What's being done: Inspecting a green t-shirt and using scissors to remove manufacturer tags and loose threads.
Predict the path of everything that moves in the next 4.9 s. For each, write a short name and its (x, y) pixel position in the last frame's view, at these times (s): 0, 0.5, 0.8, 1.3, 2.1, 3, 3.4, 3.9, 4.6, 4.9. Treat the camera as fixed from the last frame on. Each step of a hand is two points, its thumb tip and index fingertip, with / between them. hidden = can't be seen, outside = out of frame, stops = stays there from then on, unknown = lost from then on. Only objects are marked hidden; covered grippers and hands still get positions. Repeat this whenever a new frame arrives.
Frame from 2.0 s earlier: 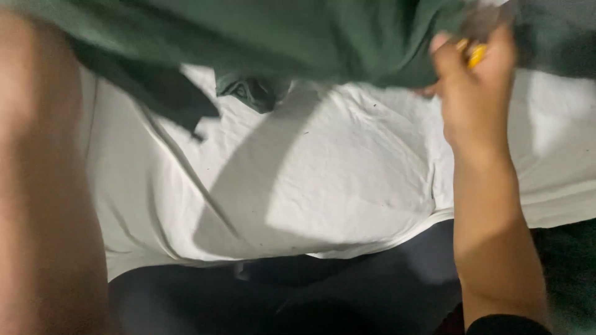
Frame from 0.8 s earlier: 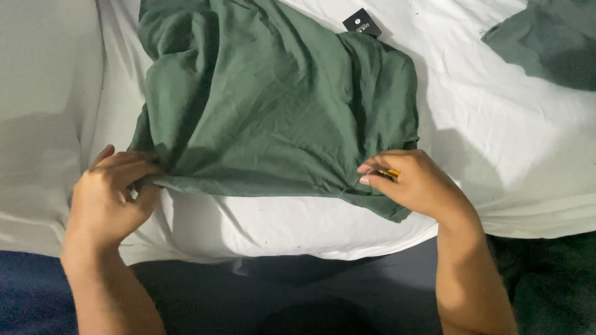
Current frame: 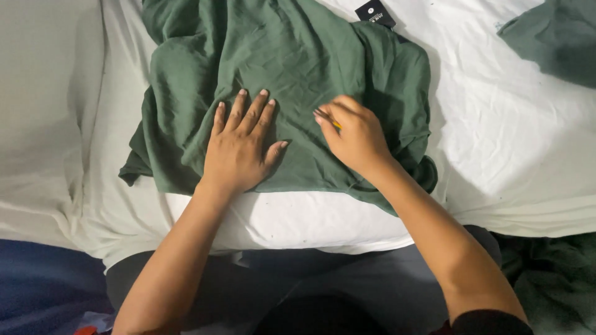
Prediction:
green t-shirt with black tag: (284, 98) (284, 98) (284, 98) (284, 98) (281, 102) (270, 101) (256, 102) (257, 101) (286, 101) (327, 51)
yellow-handled thread scissors: (332, 121) (301, 101) (318, 95) (355, 162) (399, 148) (423, 113) (385, 131) (389, 66) (474, 16) (528, 10)
left hand: (285, 144)/(273, 103) (283, 144)/(271, 100) (282, 142)/(270, 101) (279, 182)/(274, 118) (250, 169)/(244, 160) (214, 136)/(223, 111) (137, 126)/(137, 108) (192, 148)/(180, 112) (240, 146)/(219, 101) (210, 43)/outside
right hand: (319, 120)/(318, 115) (291, 96)/(291, 93) (303, 92)/(308, 102) (337, 167)/(331, 161) (387, 155)/(387, 150) (395, 123)/(405, 102) (382, 131)/(370, 128) (370, 63)/(376, 59) (401, 22)/(400, 20) outside

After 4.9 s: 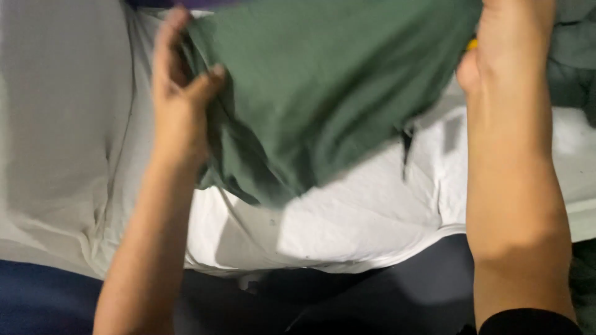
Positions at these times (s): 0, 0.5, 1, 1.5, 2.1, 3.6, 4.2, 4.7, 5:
green t-shirt with black tag: (317, 84) (285, 88) (283, 96) (296, 120) (288, 119) (290, 118) stops
yellow-handled thread scissors: (472, 44) (380, 133) (360, 126) (403, 145) (365, 167) (382, 151) (342, 136) (376, 116) (369, 184)
left hand: (223, 79)/(187, 24) (270, 166)/(267, 143) (243, 166)/(248, 162) (223, 157)/(219, 157) (256, 183)/(247, 159) (223, 167)/(226, 156) (220, 165)/(219, 161) (221, 162)/(220, 162) (221, 158)/(224, 155)
right hand: (460, 18)/(477, 1) (362, 143)/(371, 116) (353, 126)/(348, 119) (381, 147)/(380, 139) (341, 177)/(355, 157) (372, 132)/(365, 129) (334, 130)/(335, 132) (362, 116)/(363, 123) (350, 208)/(349, 199)

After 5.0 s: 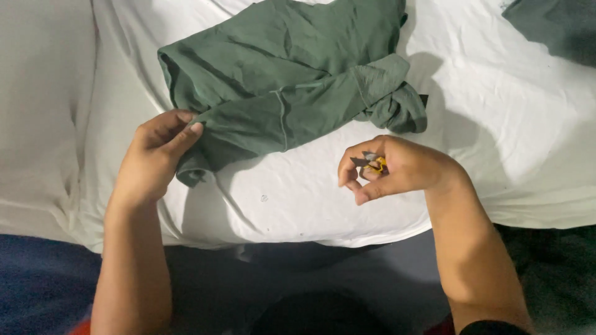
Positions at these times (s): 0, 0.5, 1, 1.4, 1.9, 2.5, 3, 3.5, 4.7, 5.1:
green t-shirt with black tag: (289, 79) (280, 76) (284, 77) (281, 75) (281, 66) (281, 64) (278, 68) stops
yellow-handled thread scissors: (374, 164) (327, 154) (357, 134) (327, 144) (354, 113) (349, 125) (341, 125) (311, 138) (318, 133) (313, 139)
left hand: (200, 128)/(204, 123) (258, 157)/(275, 119) (276, 155)/(277, 135) (253, 123)/(252, 110) (242, 114)/(237, 98) (296, 152)/(285, 117) (284, 134)/(279, 125) stops
right hand: (349, 191)/(349, 181) (296, 158)/(308, 129) (327, 131)/(331, 128) (291, 149)/(308, 126) (321, 116)/(336, 118) (317, 125)/(328, 128) (330, 127)/(328, 116) (301, 147)/(298, 126) (308, 137)/(307, 118) (304, 142)/(302, 124)

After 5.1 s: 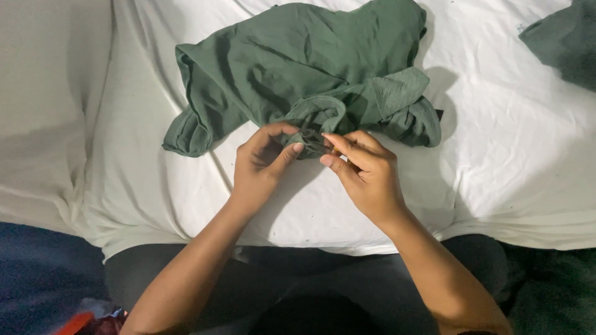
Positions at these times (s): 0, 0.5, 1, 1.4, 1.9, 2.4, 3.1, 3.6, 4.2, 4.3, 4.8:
green t-shirt with black tag: (303, 77) (302, 77) (301, 76) (301, 76) (301, 77) (301, 77) (299, 77) (299, 78) (305, 79) (304, 75) (296, 92)
yellow-handled thread scissors: (333, 151) (327, 154) (328, 152) (324, 157) (323, 156) (343, 158) (347, 153) (323, 156) (464, 114) (487, 103) (400, 125)
left hand: (302, 145)/(297, 130) (303, 147)/(296, 137) (298, 144)/(292, 134) (300, 145)/(294, 136) (302, 146)/(296, 138) (308, 152)/(302, 143) (300, 145)/(299, 134) (299, 144)/(297, 135) (202, 114)/(191, 109) (160, 108)/(143, 101) (94, 104)/(74, 95)
right hand: (324, 152)/(324, 134) (318, 159)/(318, 141) (320, 157)/(320, 139) (316, 160)/(318, 142) (317, 159)/(317, 144) (328, 158)/(328, 141) (342, 155)/(334, 143) (317, 162)/(318, 139) (437, 104)/(444, 112) (461, 94)/(469, 112) (389, 130)/(391, 107)

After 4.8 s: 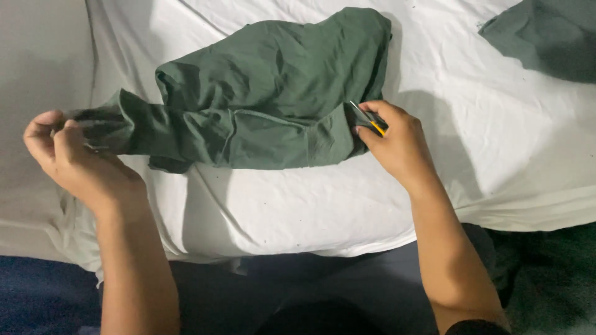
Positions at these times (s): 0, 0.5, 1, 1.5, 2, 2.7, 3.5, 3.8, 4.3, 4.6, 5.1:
green t-shirt with black tag: (270, 102) (271, 101) (256, 87) (256, 88) (262, 101) (266, 113) (270, 93) (269, 94) (269, 60) (262, 86) (251, 97)
yellow-handled thread scissors: (372, 124) (369, 125) (394, 132) (325, 140) (374, 124) (415, 114) (423, 110) (424, 113) (437, 108) (399, 128) (398, 125)
left hand: (77, 130)/(58, 123) (256, 155)/(254, 125) (109, 117)/(101, 106) (234, 151)/(231, 110) (143, 115)/(143, 114) (253, 167)/(259, 144) (191, 147)/(184, 103) (199, 151)/(201, 115) (169, 48)/(146, 18) (154, 124)/(166, 94) (227, 155)/(238, 129)
right hand: (363, 130)/(362, 108) (361, 131)/(365, 116) (364, 121)/(358, 131) (317, 145)/(313, 126) (340, 131)/(343, 119) (381, 103)/(381, 109) (410, 112)/(407, 89) (409, 117)/(401, 100) (430, 110)/(430, 98) (401, 142)/(391, 127) (373, 125)/(384, 111)

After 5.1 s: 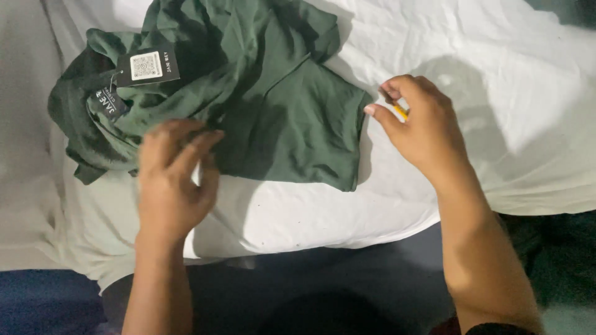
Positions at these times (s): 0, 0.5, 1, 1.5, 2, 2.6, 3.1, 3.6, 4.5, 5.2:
green t-shirt with black tag: (223, 93) (218, 103) (221, 101) (216, 98) (208, 96) (216, 114) (197, 114) (201, 109) (205, 106) (197, 88)
yellow-handled thread scissors: (399, 111) (377, 111) (384, 107) (399, 99) (378, 126) (367, 167) (326, 136) (344, 134) (315, 174) (366, 38)
left hand: (204, 161)/(211, 132) (243, 176)/(234, 158) (303, 178)/(297, 172) (272, 181)/(271, 179) (293, 206)/(296, 169) (236, 211)/(249, 203) (199, 155)/(199, 133) (174, 144)/(159, 146) (260, 206)/(257, 165) (201, 166)/(179, 148)
right hand: (371, 112)/(383, 95) (356, 116)/(368, 86) (357, 113)/(366, 91) (369, 103)/(372, 88) (356, 141)/(350, 115) (336, 189)/(355, 189) (320, 132)/(308, 114) (328, 127)/(328, 123) (286, 184)/(278, 172) (340, 22)/(354, 36)

